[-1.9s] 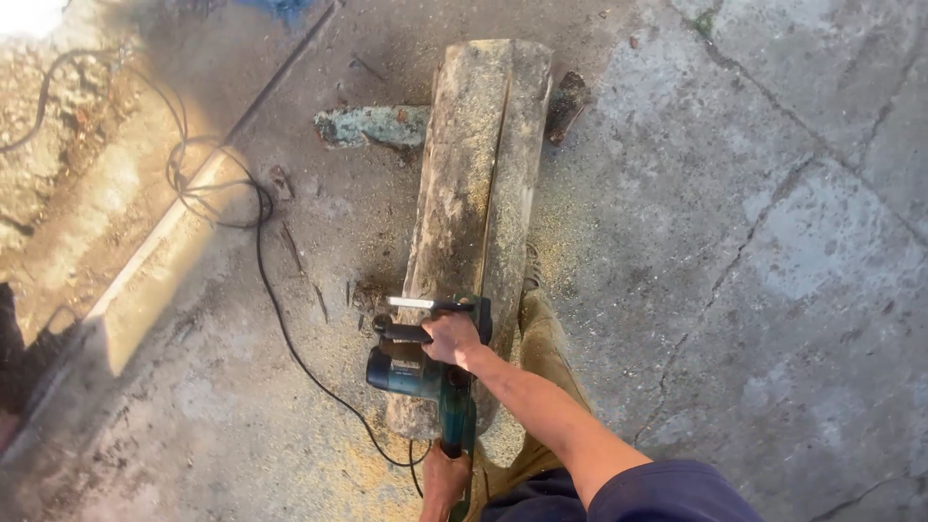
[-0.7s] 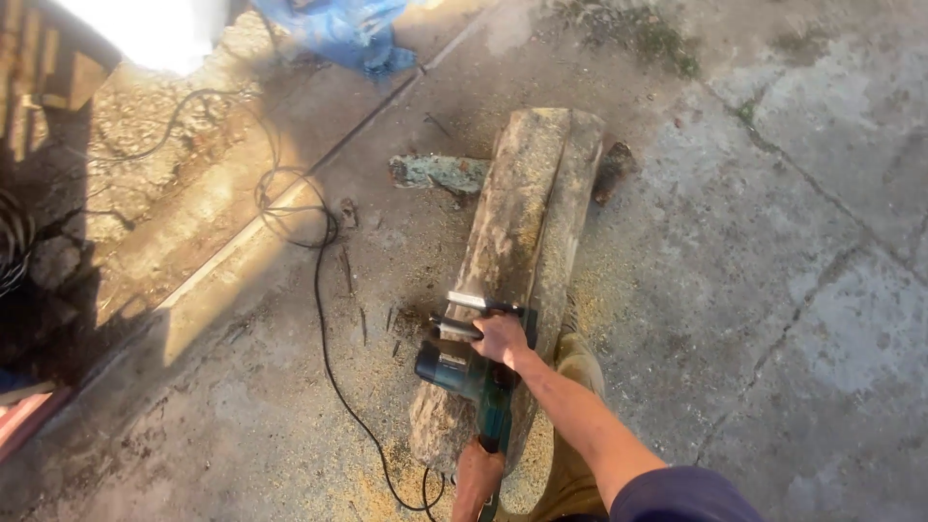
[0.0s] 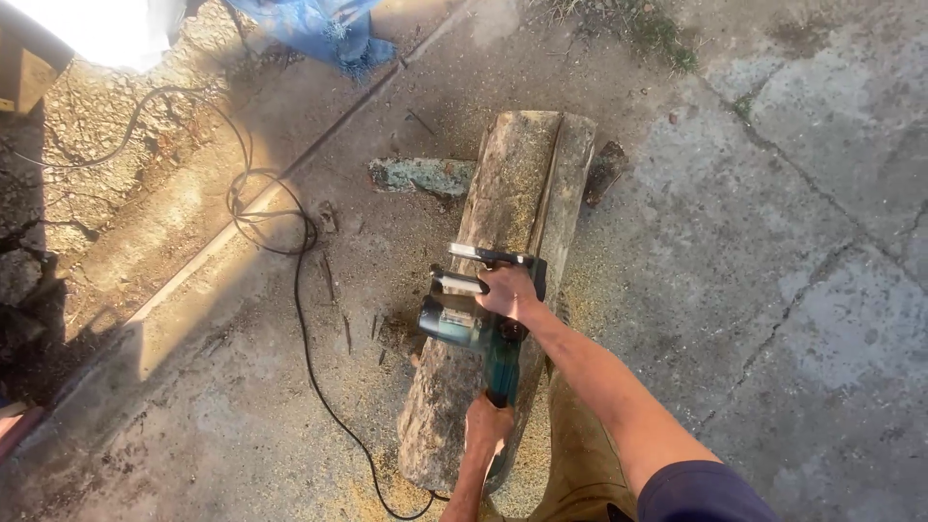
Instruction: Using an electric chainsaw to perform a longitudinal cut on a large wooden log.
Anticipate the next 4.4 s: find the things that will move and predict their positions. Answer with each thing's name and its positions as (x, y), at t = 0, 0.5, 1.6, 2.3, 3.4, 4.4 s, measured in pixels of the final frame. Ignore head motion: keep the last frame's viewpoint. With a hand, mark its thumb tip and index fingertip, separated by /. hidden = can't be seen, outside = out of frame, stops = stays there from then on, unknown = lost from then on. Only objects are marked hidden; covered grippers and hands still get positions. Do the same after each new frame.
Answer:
teal electric chainsaw: (502, 328) (498, 337) (513, 285) (492, 362) (502, 317) (472, 447)
left hand: (506, 410)/(501, 398) (504, 423)/(496, 408) (519, 370)/(516, 360) (494, 450)/(488, 431) (505, 403)/(496, 388) outside
right hand: (479, 291)/(485, 285) (477, 304)/(480, 293) (492, 251)/(496, 248) (470, 328)/(472, 319) (479, 286)/(485, 279) (448, 417)/(451, 411)

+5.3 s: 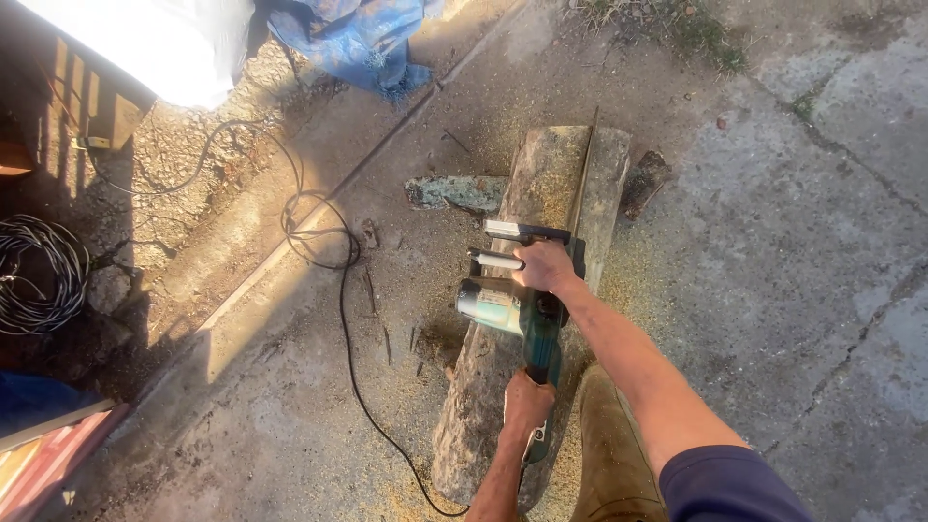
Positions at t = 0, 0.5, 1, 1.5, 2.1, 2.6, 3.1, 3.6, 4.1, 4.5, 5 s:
teal electric chainsaw: (539, 304) (520, 359) (500, 436) (513, 402) (510, 399) (497, 454) (515, 387) (506, 403) (502, 416) (521, 354) (509, 393)
left hand: (547, 392)/(544, 381) (523, 447)/(515, 431) outside/(504, 515) (515, 493)/(508, 480) (511, 489)/(502, 476) outside (522, 478)/(514, 466) (507, 492)/(501, 480) (504, 511)/(501, 498) (523, 444)/(514, 427) (513, 486)/(506, 461)
right hand: (518, 272)/(522, 265) (497, 326)/(499, 318) (478, 400)/(485, 394) (493, 367)/(494, 360) (490, 366)/(494, 351) (477, 419)/(483, 410) (490, 352)/(499, 341) (485, 369)/(493, 359) (485, 386)/(482, 376) (499, 320)/(503, 312) (491, 358)/(493, 351)

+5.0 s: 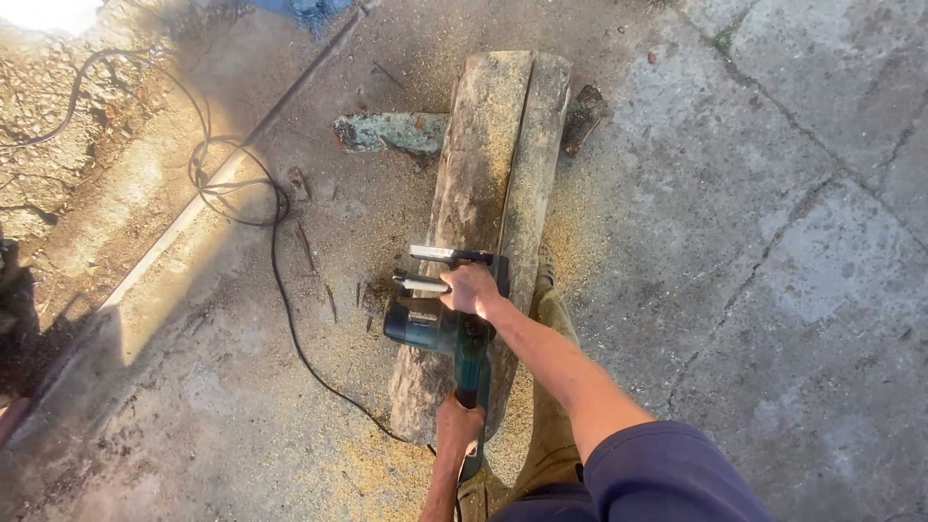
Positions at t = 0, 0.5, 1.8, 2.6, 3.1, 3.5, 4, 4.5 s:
teal electric chainsaw: (467, 328) (458, 367) (476, 258) (464, 329) (471, 281) (463, 347) (483, 238) (475, 280)
left hand: (479, 414)/(469, 393) (469, 456)/(462, 441) (488, 341)/(478, 328) (473, 420)/(464, 399) (480, 366)/(471, 349) (474, 438)/(465, 419) (495, 327)/(491, 317) (483, 366)/(477, 351)
right hand: (447, 296)/(447, 289) (436, 338)/(439, 332) (453, 225)/(458, 216) (448, 298)/(445, 291) (448, 247)/(450, 239) (442, 320)/(443, 312) (460, 208)/(457, 199) (451, 247)/(451, 240)

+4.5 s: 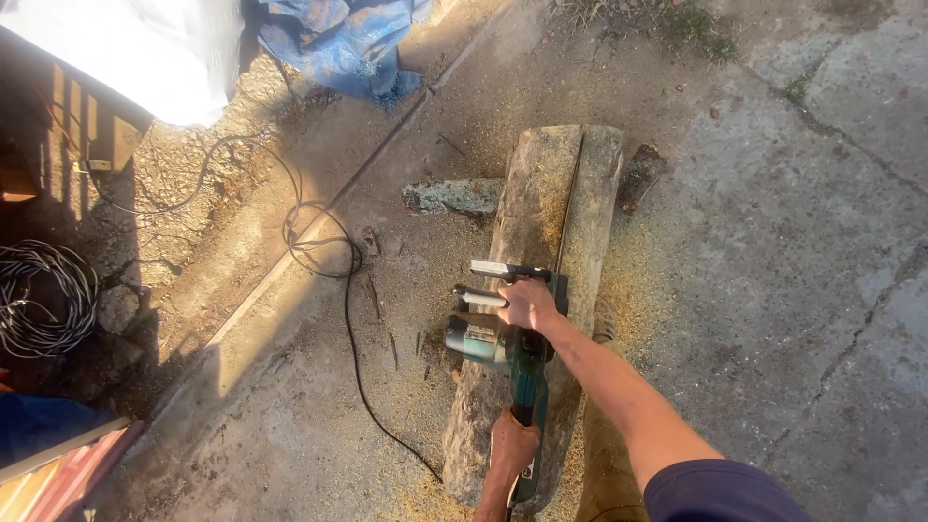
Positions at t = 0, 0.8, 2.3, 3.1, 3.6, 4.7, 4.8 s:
teal electric chainsaw: (525, 342) (529, 327) (505, 475) (508, 439) (510, 409) (512, 416) (513, 417)
left hand: (531, 431)/(526, 415) (537, 416)/(529, 401) outside outside/(504, 512) (521, 494)/(513, 472) (516, 495)/(508, 470) (514, 497)/(510, 471)
right hand: (502, 309)/(503, 301) (509, 297)/(510, 290) (483, 440)/(488, 433) (487, 404)/(493, 399) (491, 377)/(495, 365) (491, 392)/(494, 378) (492, 395)/(497, 383)

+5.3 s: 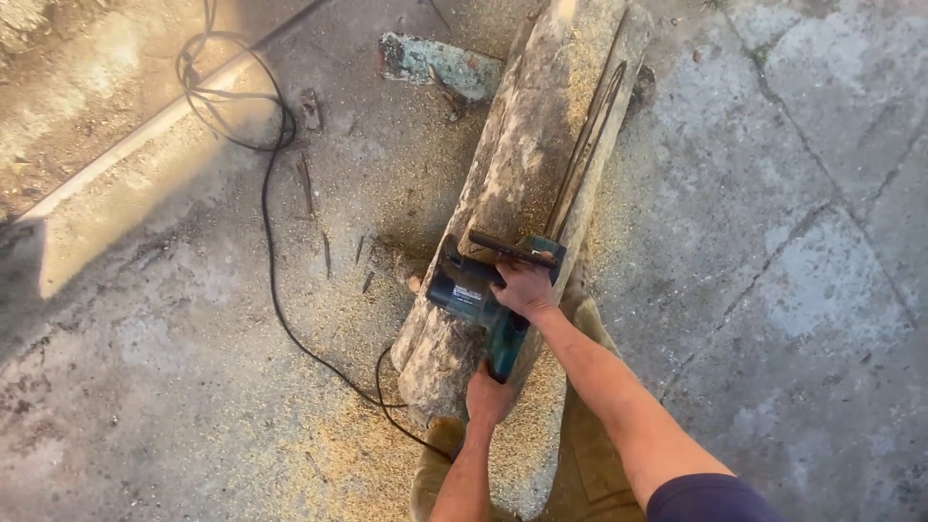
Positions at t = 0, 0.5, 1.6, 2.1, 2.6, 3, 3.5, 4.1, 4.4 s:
left hand: (511, 384)/(494, 362) (503, 382)/(494, 366) (499, 360)/(476, 350) (500, 362)/(474, 351) (499, 362)/(473, 349) (499, 363)/(473, 350) (499, 364)/(476, 352) (505, 365)/(480, 354) (510, 365)/(486, 358)

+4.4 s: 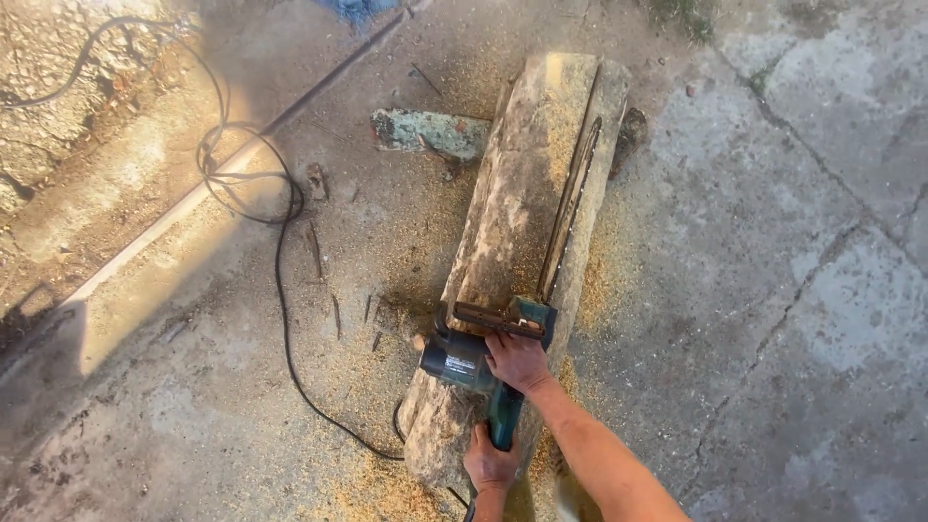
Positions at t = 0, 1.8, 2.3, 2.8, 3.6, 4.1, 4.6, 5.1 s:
teal electric chainsaw: (509, 371) (501, 393) (494, 407) (502, 383) (539, 249) (532, 273) (515, 339) (535, 275)
right hand: (489, 352)/(488, 337) (483, 374)/(479, 352) (472, 382)/(471, 361) (486, 347)/(483, 334) (523, 211)/(518, 197) (511, 233)/(509, 225) (498, 301)/(495, 289) (518, 236)/(514, 231)

